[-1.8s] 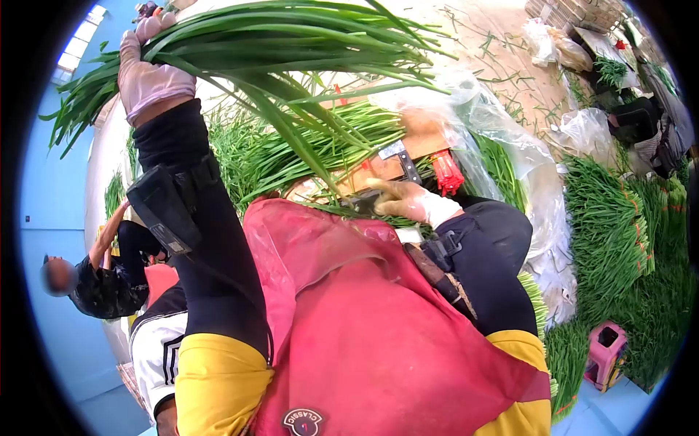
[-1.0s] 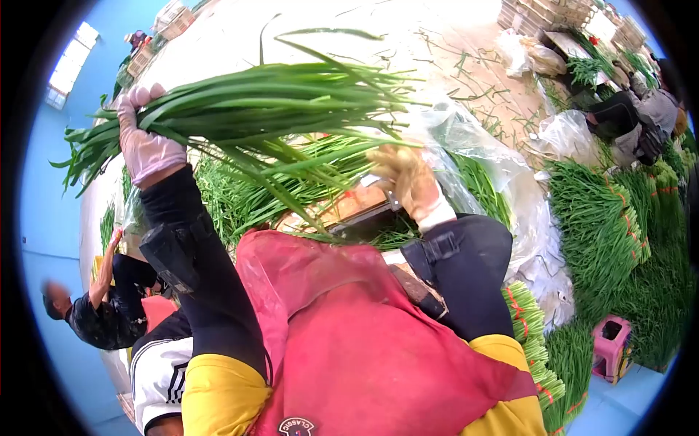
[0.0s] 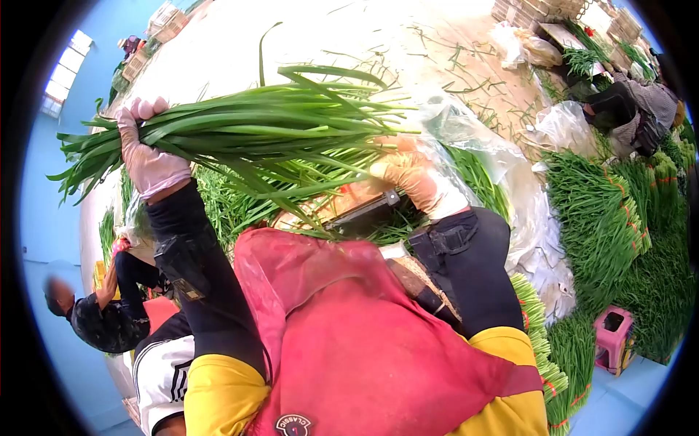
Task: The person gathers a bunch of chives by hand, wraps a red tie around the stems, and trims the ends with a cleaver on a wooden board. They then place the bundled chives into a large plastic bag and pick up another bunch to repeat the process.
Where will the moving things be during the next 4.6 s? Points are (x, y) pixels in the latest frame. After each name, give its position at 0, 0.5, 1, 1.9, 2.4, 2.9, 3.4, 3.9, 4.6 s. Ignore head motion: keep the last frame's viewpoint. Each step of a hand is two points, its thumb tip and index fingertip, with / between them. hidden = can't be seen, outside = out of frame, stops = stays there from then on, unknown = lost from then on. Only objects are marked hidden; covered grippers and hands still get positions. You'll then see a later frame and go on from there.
bunch of green chives: (240, 129) (244, 132) (235, 145) (236, 157) (240, 152) (241, 158) (230, 154) (225, 162) (225, 164)
left hand: (122, 111)/(134, 107) (123, 115)/(137, 109) (117, 126)/(129, 121) (120, 134)/(131, 128) (117, 137)/(128, 131) (121, 137)/(133, 130) (111, 140)/(120, 135) (109, 146)/(119, 142) (103, 147)/(111, 146)
right hand: (381, 161)/(372, 142) (395, 168)/(387, 155) (416, 222)/(416, 219) (361, 171)/(351, 165) (390, 192)/(385, 185) (369, 191)/(360, 178) (411, 237)/(417, 237) (365, 167)/(352, 160) (379, 183)/(378, 190)

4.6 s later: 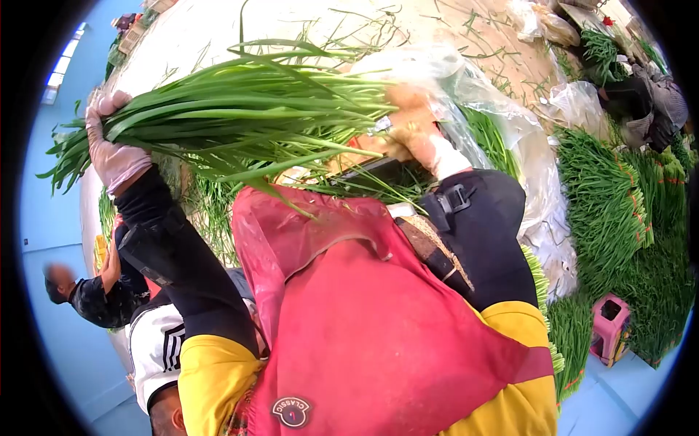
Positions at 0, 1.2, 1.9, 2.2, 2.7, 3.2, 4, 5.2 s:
bunch of green chives: (224, 114) (199, 152) (204, 142) (200, 146) (197, 150) stops
left hand: (91, 110)/(100, 107) (73, 143)/(87, 160) (85, 137)/(103, 150) (84, 140)/(102, 155) (90, 138)/(110, 145) (83, 148)/(101, 156) (68, 155)/(84, 172) (46, 194)/(67, 203)
right hand: (392, 137)/(390, 144) (400, 164)/(397, 165) (395, 153)/(378, 151) (405, 188)/(394, 176) (335, 158)/(327, 147) (351, 149)/(346, 155) (352, 156)/(345, 144) (347, 181)/(301, 141)

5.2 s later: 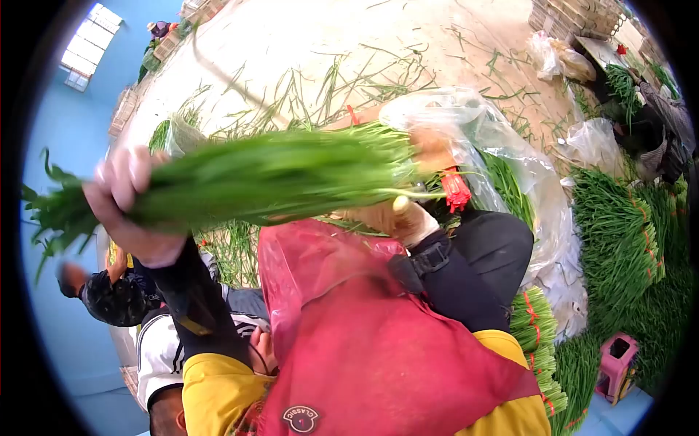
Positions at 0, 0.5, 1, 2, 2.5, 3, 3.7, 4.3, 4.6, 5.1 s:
bunch of green chives: (240, 180) (317, 246) (296, 270) (283, 276) (287, 278) (301, 267) (303, 266) (318, 270) stops
left hand: (91, 188)/(111, 202) (272, 325)/(271, 313) (241, 314)/(247, 304) (248, 336)/(257, 314) (130, 345)/(162, 298) (313, 214)/(304, 217) (313, 219)/(332, 209) (333, 239)/(365, 234) (339, 248)/(363, 231) (341, 238)/(347, 225)
right hand: (371, 221)/(333, 182) (429, 174)/(384, 163) (378, 200)/(357, 199) (327, 195)/(321, 195) (328, 192)/(318, 185) (339, 199)/(329, 191) (343, 198)/(334, 187) (335, 181)/(333, 176) (340, 209)/(331, 207) (380, 204)/(373, 197)

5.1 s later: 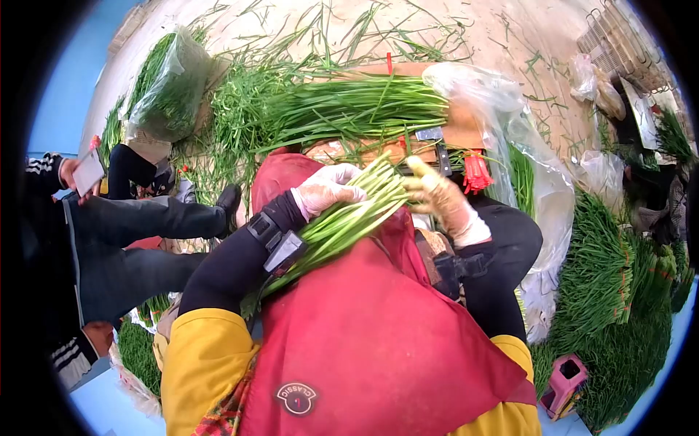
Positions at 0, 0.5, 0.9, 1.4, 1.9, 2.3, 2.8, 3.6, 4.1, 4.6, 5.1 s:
bunch of green chives: (333, 227) (337, 228) (345, 218) (356, 214) (334, 227) (327, 232) (379, 207) (485, 194) (499, 191) (494, 171) (428, 67)
left hand: (364, 197)/(371, 183) (368, 181)/(374, 177) (374, 175)/(373, 170) (381, 161)/(375, 162) (365, 176)/(368, 164) (350, 189)/(351, 188) (314, 247)/(327, 218) (405, 272)/(461, 217) (352, 207)/(350, 189) (459, 198)/(461, 128) (451, 111)/(433, 58)
right hand: (423, 171)/(407, 159) (384, 182)/(376, 166) (383, 175)/(378, 165) (375, 180)/(372, 167) (382, 174)/(378, 156) (389, 172)/(383, 144) (546, 129)/(531, 115) (587, 107)/(579, 79) (633, 104)/(609, 85) (563, 70)/(547, 57) outside

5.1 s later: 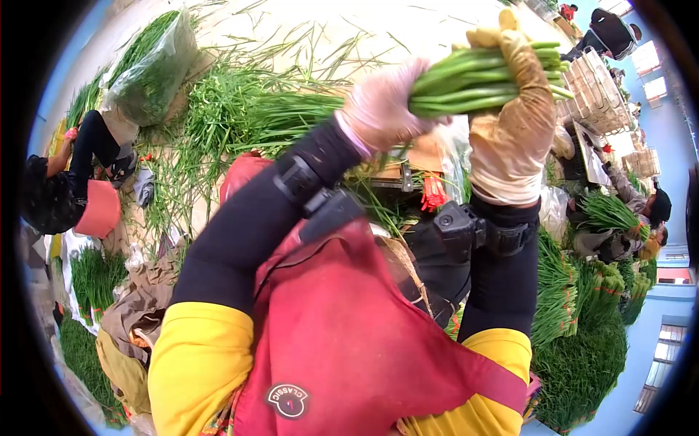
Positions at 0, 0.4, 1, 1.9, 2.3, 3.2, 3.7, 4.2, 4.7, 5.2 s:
bunch of green chives: (448, 87) (344, 29) (345, 59) (356, 105) (355, 106) (341, 112) (336, 115) (337, 111) (333, 110) (333, 117)
left hand: (448, 120)/(441, 84) (343, 47)/(348, 15) (346, 69)/(352, 44) (370, 110)/(377, 91) (375, 121)/(384, 90) (373, 130)/(384, 97) (372, 128)/(382, 98) (367, 131)/(380, 94) (369, 133)/(377, 102) (372, 116)/(374, 104)
right hand: (511, 49)/(492, 31) (413, 97)/(408, 87) (352, 134)/(344, 124) (430, 124)/(429, 123) (452, 114)/(450, 115) (384, 161)/(380, 144) (375, 212)/(373, 212) (374, 153)/(371, 147) (387, 117)/(384, 122) (391, 122)/(390, 117)

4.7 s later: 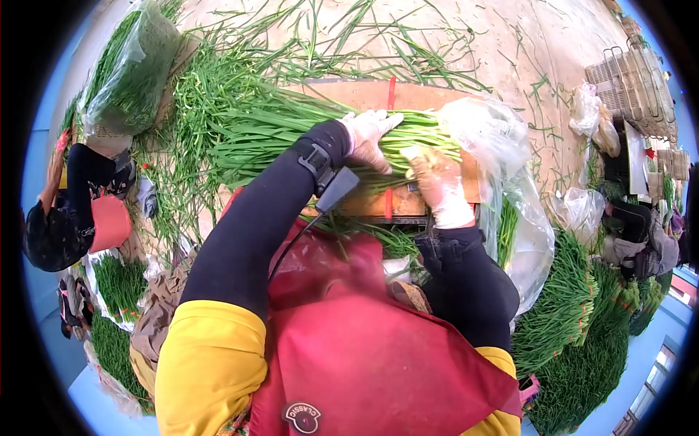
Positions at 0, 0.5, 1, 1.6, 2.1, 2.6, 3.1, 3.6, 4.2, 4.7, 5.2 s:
red tie: (391, 95) (391, 95) (391, 95) (391, 95) (391, 95) (391, 95) (390, 200) (398, 144) (401, 137) (401, 150) (395, 154)
left hand: (386, 167)/(399, 112) (390, 138)/(395, 112) (391, 134)/(394, 112) (387, 132)/(395, 111) (389, 132)/(394, 111) (390, 133)/(394, 110) (390, 130)/(398, 104) (395, 154)/(387, 126) (404, 145)/(388, 121) (401, 147)/(401, 99) (402, 160)/(408, 119)
right hand: (412, 155)/(407, 157) (417, 153)/(416, 144) (419, 146)/(419, 142) (420, 144)/(420, 141) (416, 151)/(412, 145) (511, 147)/(516, 144) (390, 218)/(382, 201) (404, 135)/(401, 131) (393, 86)/(395, 85) (404, 123)/(406, 127) (397, 152)/(395, 144)

